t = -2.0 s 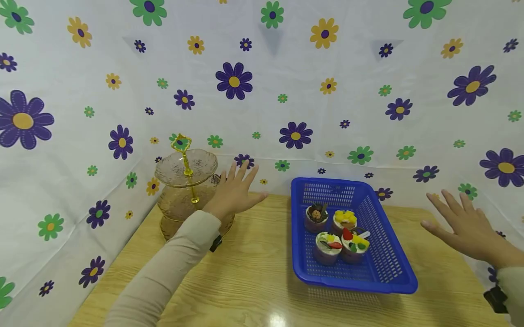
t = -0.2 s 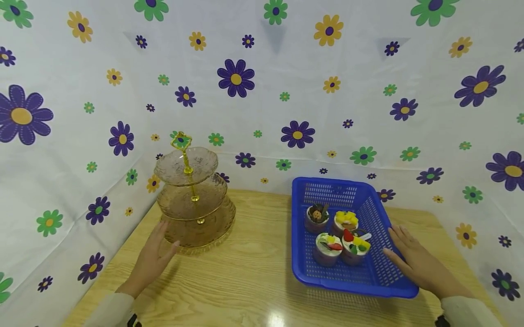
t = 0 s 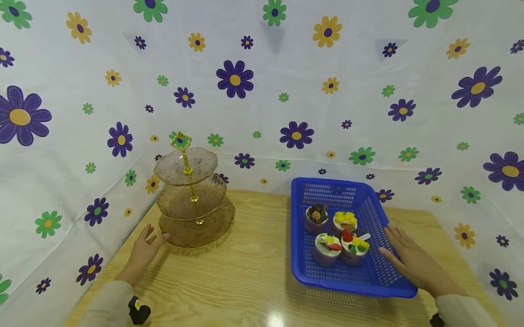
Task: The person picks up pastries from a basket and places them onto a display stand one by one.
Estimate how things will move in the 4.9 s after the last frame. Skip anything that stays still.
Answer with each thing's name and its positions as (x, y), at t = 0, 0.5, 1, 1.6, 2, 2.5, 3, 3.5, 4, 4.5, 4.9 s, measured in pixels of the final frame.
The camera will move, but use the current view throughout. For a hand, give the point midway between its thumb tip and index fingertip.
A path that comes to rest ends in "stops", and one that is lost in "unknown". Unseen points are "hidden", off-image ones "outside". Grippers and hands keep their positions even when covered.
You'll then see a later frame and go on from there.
three-tier glass display stand with gold handle: (192, 193) (193, 193) (201, 196) (237, 202) stops
left hand: (165, 225) (168, 234) (176, 235) (208, 235) (211, 234) (210, 234) (246, 246) (318, 236) (327, 240) (326, 248) (328, 246)

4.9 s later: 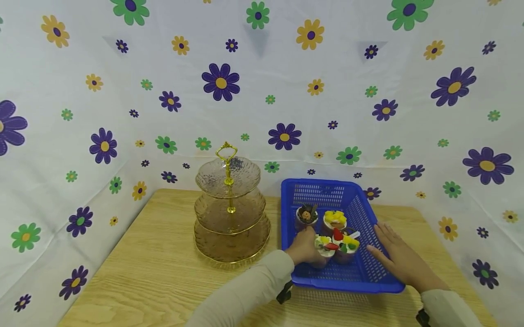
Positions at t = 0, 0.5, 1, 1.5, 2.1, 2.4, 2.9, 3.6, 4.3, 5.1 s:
cupcake with white cream and red fruit slice: (325, 249) (333, 240) (297, 220) (263, 221) (242, 218) (239, 217) (236, 213) (238, 212) stops
left hand: (319, 245) (328, 238) (298, 218) (265, 218) (242, 215) (240, 213) (239, 210) (241, 209) (243, 210) (236, 216)

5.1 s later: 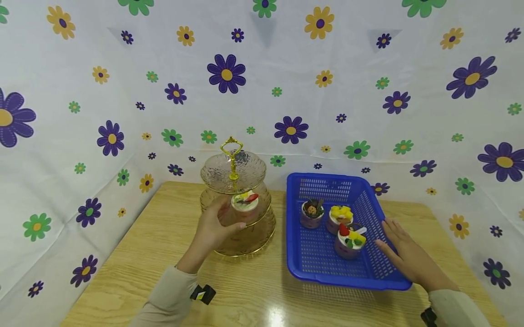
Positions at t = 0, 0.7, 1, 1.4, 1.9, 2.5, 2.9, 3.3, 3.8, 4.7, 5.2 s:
cupcake with strawberry, yellow fruit and green leaves: (350, 243) (350, 243) (350, 243) (350, 241) (351, 241) (352, 241) (352, 242) (353, 242) (357, 244) (343, 232) (324, 227)
left hand: (241, 210) (288, 231) (324, 235) (342, 235) (349, 238) (347, 240) (348, 239) (347, 238) (351, 240) (339, 229) (323, 222)

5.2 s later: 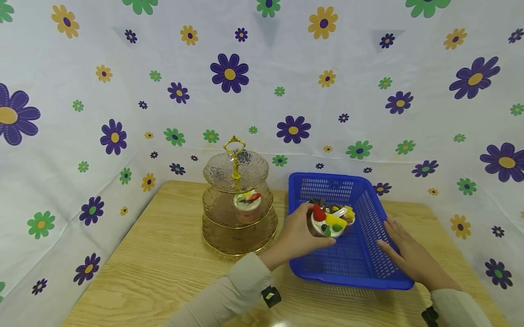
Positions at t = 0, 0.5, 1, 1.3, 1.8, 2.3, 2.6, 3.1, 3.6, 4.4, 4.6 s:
cupcake with strawberry, yellow fruit and green leaves: (327, 226) (283, 230) (235, 231) (217, 224) (213, 214) (216, 208) (217, 206) (219, 205) stops
left hand: (326, 222) (285, 225) (238, 225) (222, 218) (217, 212) (221, 206) (222, 204) (223, 201) stops

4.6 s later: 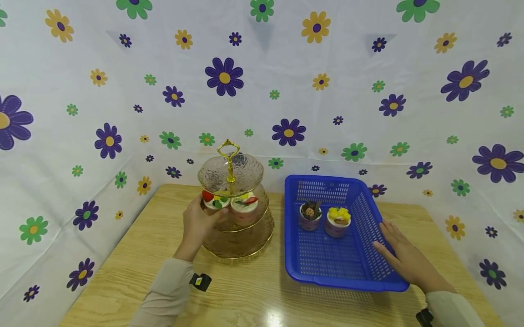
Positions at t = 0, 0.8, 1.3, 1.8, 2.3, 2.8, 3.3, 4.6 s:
left hand: (222, 201) (218, 201) (222, 216) (302, 204) (341, 193) (340, 210) (338, 213) (336, 219)

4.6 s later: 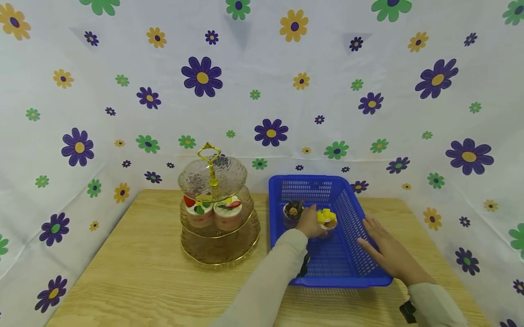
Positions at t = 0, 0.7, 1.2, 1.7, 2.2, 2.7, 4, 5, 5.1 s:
cupcake with yellow mango cubes: (326, 221) (329, 223) (331, 208) (321, 196) (300, 200) (272, 218) (221, 254) stops
left hand: (321, 217) (325, 216) (328, 202) (319, 192) (300, 197) (274, 215) (224, 248) (227, 245) (227, 244)

